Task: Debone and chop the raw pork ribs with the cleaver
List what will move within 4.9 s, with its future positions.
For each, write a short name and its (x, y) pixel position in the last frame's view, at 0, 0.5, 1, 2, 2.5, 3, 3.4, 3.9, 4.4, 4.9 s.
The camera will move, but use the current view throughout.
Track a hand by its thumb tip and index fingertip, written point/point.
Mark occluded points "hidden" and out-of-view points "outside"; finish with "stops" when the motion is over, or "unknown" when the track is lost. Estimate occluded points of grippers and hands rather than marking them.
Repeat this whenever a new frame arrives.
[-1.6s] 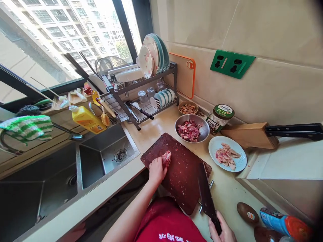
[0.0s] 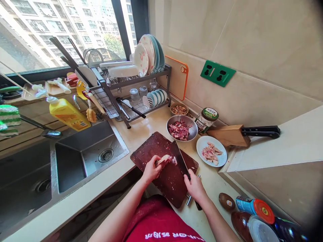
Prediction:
black-handled cleaver: (184, 168) (180, 167) (212, 126) (181, 161) (185, 135) (174, 163) (178, 171) (193, 189) (186, 178) (176, 173)
large raw bone-in meat piece: (166, 161) (165, 163) (166, 162) (163, 164) (165, 164) (166, 166) (152, 152) stops
reddish bony meat chunk: hidden hidden hidden hidden hidden hidden (175, 160) (175, 162) (168, 164) (175, 159)
left hand: (162, 164)/(162, 162) (160, 170)/(161, 166) (160, 168)/(161, 167) (156, 165)/(158, 163) (161, 170)/(160, 167) (162, 168)/(164, 165) (149, 155)/(151, 154) (173, 166)/(175, 165) (169, 165)/(166, 163) (165, 167)/(166, 166)
right hand: (185, 174)/(185, 177) (183, 177)/(183, 180) (185, 164)/(183, 159) (184, 170)/(184, 173) (189, 160)/(190, 159) (175, 168)/(176, 171) (185, 182)/(185, 186) (200, 206)/(199, 210) (191, 189)/(191, 192) (181, 185)/(180, 186)

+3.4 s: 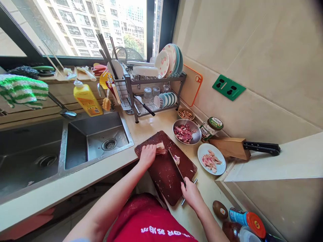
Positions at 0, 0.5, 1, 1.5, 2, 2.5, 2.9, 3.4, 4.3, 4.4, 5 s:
black-handled cleaver: (178, 171) (190, 191) (185, 178) (176, 172) (170, 165) (192, 179) (184, 180) (199, 145) (185, 172) (183, 168) (183, 144)
large raw bone-in meat piece: (158, 148) (156, 147) (156, 147) (156, 147) (156, 147) (156, 147) (156, 147) (156, 147) (164, 152) (166, 156) (163, 157)
reddish bony meat chunk: (177, 160) (176, 162) (169, 162) (176, 159) (176, 159) (176, 159) (177, 160) (188, 132) hidden hidden hidden
left hand: (154, 150)/(155, 150) (174, 165)/(176, 165) (170, 164)/(167, 162) (166, 165)/(166, 164) (159, 167)/(159, 166) (164, 162)/(165, 160) (176, 173)/(179, 156) (185, 134)/(187, 130) (160, 154)/(162, 154) (163, 158)/(163, 157) (158, 159)/(156, 158)
right hand: (183, 183)/(183, 186) (195, 208)/(194, 212) (189, 189)/(188, 193) (180, 184)/(179, 185) (175, 176)/(174, 175) (191, 186)/(190, 191) (185, 186)/(184, 192) (197, 146)/(198, 147) (185, 184)/(187, 179) (185, 181)/(185, 175) (189, 161)/(189, 155)

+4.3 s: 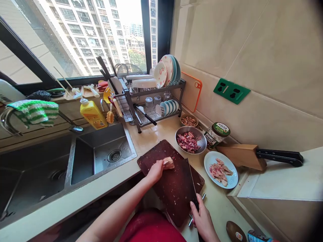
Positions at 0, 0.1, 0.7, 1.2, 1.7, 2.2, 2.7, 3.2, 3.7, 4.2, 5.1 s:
black-handled cleaver: (191, 186) (188, 182) (185, 156) (171, 170) (177, 170) (175, 158) (172, 183) (195, 199) (188, 182) (178, 168) (186, 176)
large raw bone-in meat piece: (167, 163) (169, 168) (166, 169) (158, 172) (164, 171) (162, 172) (162, 170) (156, 161) stops
left hand: (163, 166)/(165, 166) (167, 170)/(167, 169) (161, 172)/(159, 170) (158, 179)/(160, 172) (161, 175)/(164, 168) (148, 180)/(149, 181) (163, 170)/(163, 167) (178, 176)/(176, 168) (171, 177)/(172, 172) (172, 177)/(173, 171) (175, 173)/(174, 167)
right hand: (191, 201)/(193, 193) (190, 198)/(191, 190) (192, 175)/(192, 168) (173, 180)/(175, 178) (177, 186)/(179, 179) (175, 180)/(178, 176) (177, 199)/(176, 196) (195, 218)/(193, 216) (190, 196)/(188, 197) (181, 181)/(180, 181) (189, 187)/(187, 189)

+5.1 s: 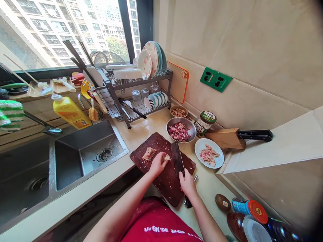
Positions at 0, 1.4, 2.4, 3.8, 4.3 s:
black-handled cleaver: (179, 163) (167, 156) (189, 169) (189, 185) (182, 174)
large raw bone-in meat piece: (149, 154) (149, 154) (149, 154) (157, 153) (163, 156)
pale skin-covered meat chunk: (167, 158) (165, 162) (183, 149) hidden hidden
left hand: (168, 162)/(167, 157) (164, 166)/(167, 160) (182, 155)/(184, 146) (159, 144)/(158, 146) (158, 158)/(158, 162)
right hand: (182, 172)/(180, 175) (172, 170)/(171, 171) (187, 173)/(189, 178) (188, 194)/(189, 199) (183, 187)/(181, 186)

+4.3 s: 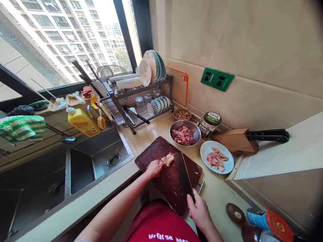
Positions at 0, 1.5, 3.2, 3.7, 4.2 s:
black-handled cleaver: (186, 179) (179, 169) hidden (168, 191) (182, 178)
small bone fragment: hidden hidden hidden outside (147, 205)
left hand: (161, 162)/(162, 167) (127, 194)/(128, 192) outside/(136, 241) outside (144, 213)/(150, 203)
right hand: (188, 193)/(185, 192) (181, 179)/(184, 174) (143, 215)/(146, 219) outside (187, 195)/(186, 184)

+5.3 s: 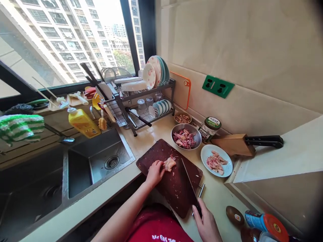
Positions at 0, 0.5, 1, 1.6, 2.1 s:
black-handled cleaver: (190, 186) (169, 155) (177, 171) (201, 192) (192, 180)
large raw bone-in meat piece: (169, 164) (167, 164) (168, 165) (162, 170) (175, 166)
left hand: (164, 170)/(165, 166) (137, 198)/(138, 195) (168, 170)/(169, 170) (175, 160)/(173, 161) (170, 170)/(169, 168)
right hand: (193, 205)/(193, 198) (177, 171)/(176, 169) (185, 184)/(184, 182) (205, 210)/(205, 205) (197, 192)/(195, 190)

